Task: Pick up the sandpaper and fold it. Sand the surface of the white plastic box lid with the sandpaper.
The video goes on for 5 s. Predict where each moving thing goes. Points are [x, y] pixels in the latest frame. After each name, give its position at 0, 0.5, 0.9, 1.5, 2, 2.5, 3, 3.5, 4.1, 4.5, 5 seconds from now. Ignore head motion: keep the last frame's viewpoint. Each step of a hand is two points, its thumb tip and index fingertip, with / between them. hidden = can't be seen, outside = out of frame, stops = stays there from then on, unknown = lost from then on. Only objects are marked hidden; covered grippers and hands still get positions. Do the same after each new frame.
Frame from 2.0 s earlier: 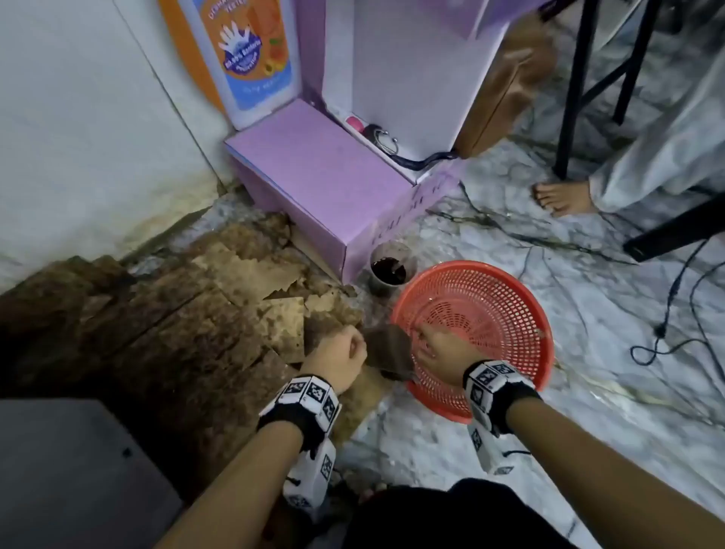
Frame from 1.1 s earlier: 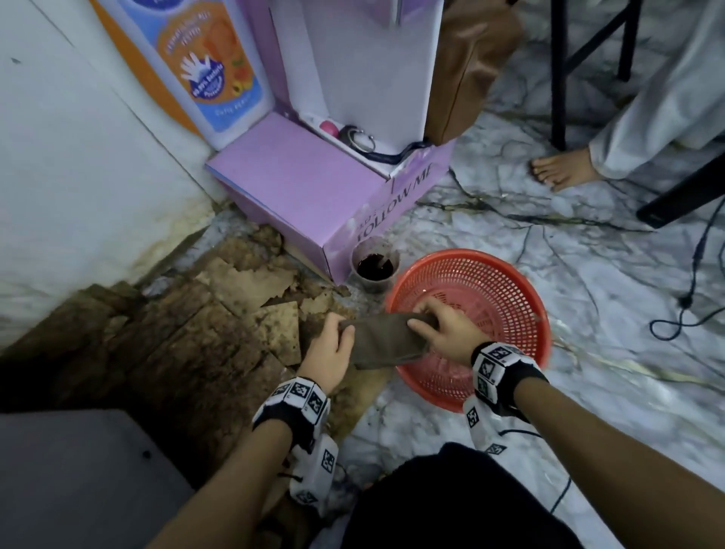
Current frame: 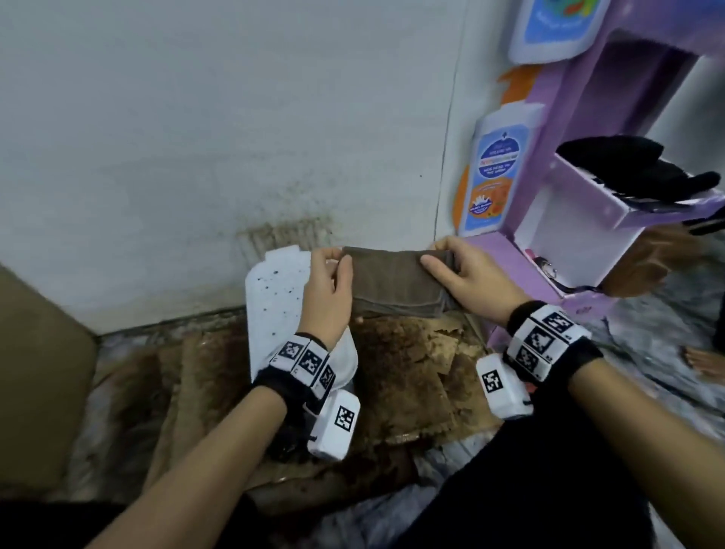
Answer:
dark brown sandpaper sheet: [394, 281] [297, 315] [299, 328] [321, 333] [309, 333] [306, 323] [307, 336] [310, 337] [307, 322] [313, 343] [314, 315]
left hand: [349, 253]/[348, 255] [247, 304]/[247, 293] [263, 308]/[262, 298] [308, 290]/[312, 288] [263, 310]/[256, 296] [301, 396]/[255, 327] [300, 395]/[257, 332] [301, 396]/[257, 337] [300, 394]/[251, 326] [301, 392]/[254, 327] [299, 392]/[247, 329]
right hand: [425, 259]/[430, 262] [329, 290]/[337, 295] [335, 310]/[338, 314] [342, 338]/[349, 344] [311, 337]/[310, 310] [297, 331]/[301, 298] [302, 345]/[304, 312] [305, 350]/[307, 318] [297, 330]/[301, 299] [308, 356]/[310, 321] [303, 323]/[308, 289]

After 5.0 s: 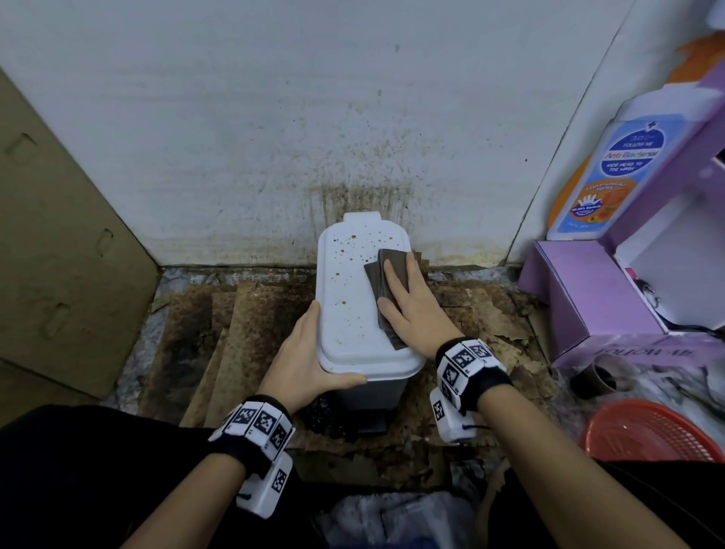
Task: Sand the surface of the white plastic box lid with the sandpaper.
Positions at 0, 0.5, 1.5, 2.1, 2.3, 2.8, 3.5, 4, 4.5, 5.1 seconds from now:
dark brown sandpaper sheet: [391, 293] [393, 325] [395, 316] [386, 259] [384, 245] [392, 300] [380, 241] [377, 239] [391, 306] [386, 250]
right hand: [380, 299]/[388, 263] [385, 344]/[396, 300] [385, 329]/[396, 286] [374, 262]/[384, 228] [371, 248]/[378, 216] [381, 310]/[392, 268] [368, 243]/[377, 213] [369, 237]/[376, 210] [380, 315]/[392, 275] [372, 255]/[386, 223]

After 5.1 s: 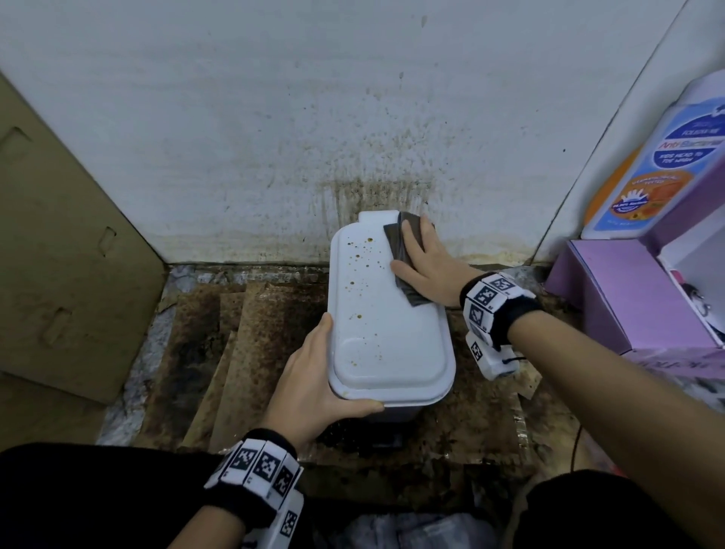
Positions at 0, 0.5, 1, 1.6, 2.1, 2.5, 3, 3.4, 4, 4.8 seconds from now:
dark brown sandpaper sheet: [408, 257] [422, 329] [418, 331] [412, 259] [424, 334] [419, 334] [417, 302] [419, 337] [428, 353] [433, 351]
right hand: [393, 264]/[407, 225] [412, 338]/[428, 291] [412, 336]/[422, 291] [403, 258]/[411, 225] [420, 343]/[427, 299] [427, 336]/[422, 296] [410, 300]/[417, 262] [416, 345]/[422, 299] [418, 386]/[426, 308] [429, 405]/[427, 313]

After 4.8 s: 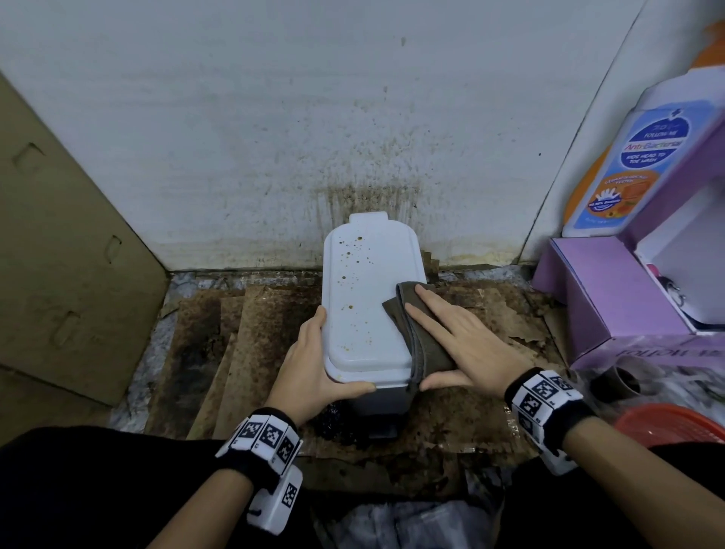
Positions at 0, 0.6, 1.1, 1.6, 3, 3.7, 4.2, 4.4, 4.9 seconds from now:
dark brown sandpaper sheet: [418, 334] [403, 316] [400, 272] [395, 320] [351, 322] [342, 324] [340, 329] [341, 328] [363, 327]
left hand: [376, 384]/[323, 304] [376, 384]/[321, 303] [377, 385]/[322, 303] [375, 385]/[324, 301] [378, 320]/[366, 290] [360, 332]/[350, 290] [353, 370]/[351, 297] [356, 376]/[353, 300] [395, 375]/[377, 312]
right hand: [415, 382]/[412, 300] [395, 322]/[402, 276] [392, 278]/[395, 242] [385, 337]/[386, 292] [399, 309]/[408, 276] [399, 309]/[406, 277] [401, 310]/[411, 276] stops

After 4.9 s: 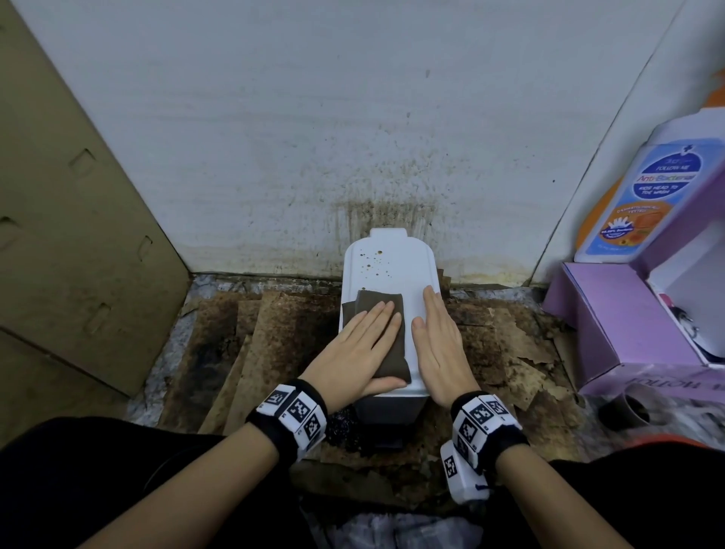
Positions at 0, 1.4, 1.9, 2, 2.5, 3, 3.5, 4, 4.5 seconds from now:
dark brown sandpaper sheet: [376, 334] [356, 337] [368, 343] [374, 343] [377, 340] [367, 314] [369, 255] [370, 260] [370, 309]
left hand: [404, 381]/[390, 321] [364, 384]/[372, 319] [398, 391]/[387, 328] [405, 390]/[393, 329] [405, 360]/[386, 313] [385, 324]/[370, 283] [383, 261]/[371, 231] [384, 266]/[378, 238] [390, 321]/[384, 283]

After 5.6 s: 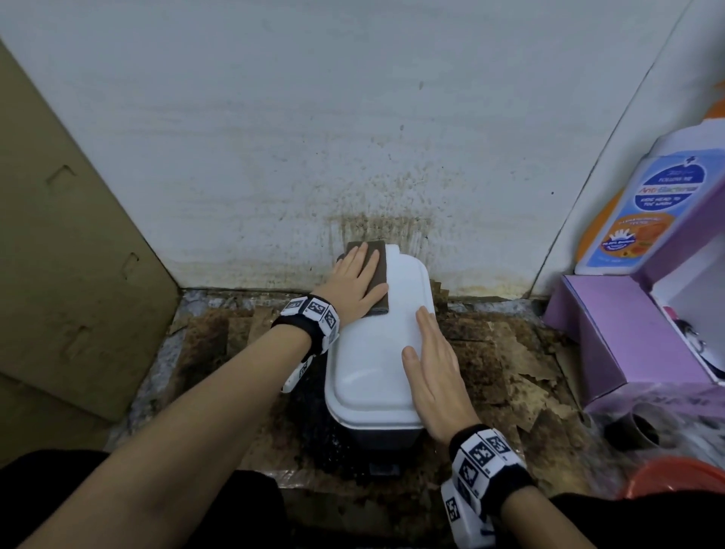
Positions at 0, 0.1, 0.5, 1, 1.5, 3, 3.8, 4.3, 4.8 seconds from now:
dark brown sandpaper sheet: [366, 277] [364, 283] [359, 319] [361, 368] [359, 329] [351, 369] [351, 370] [368, 359] [373, 354]
left hand: [383, 285]/[374, 253] [381, 292]/[372, 259] [378, 332]/[363, 291] [386, 389]/[365, 335] [379, 337]/[364, 295] [348, 426]/[364, 350] [362, 436]/[362, 350] [394, 379]/[393, 328] [400, 376]/[397, 327]
right hand: [407, 348]/[419, 310] [408, 349]/[420, 311] [409, 349]/[421, 313] [412, 351]/[424, 315] [408, 347]/[421, 312] [409, 349]/[424, 313] [415, 348]/[425, 313] [427, 340]/[426, 310] [483, 312]/[436, 302]

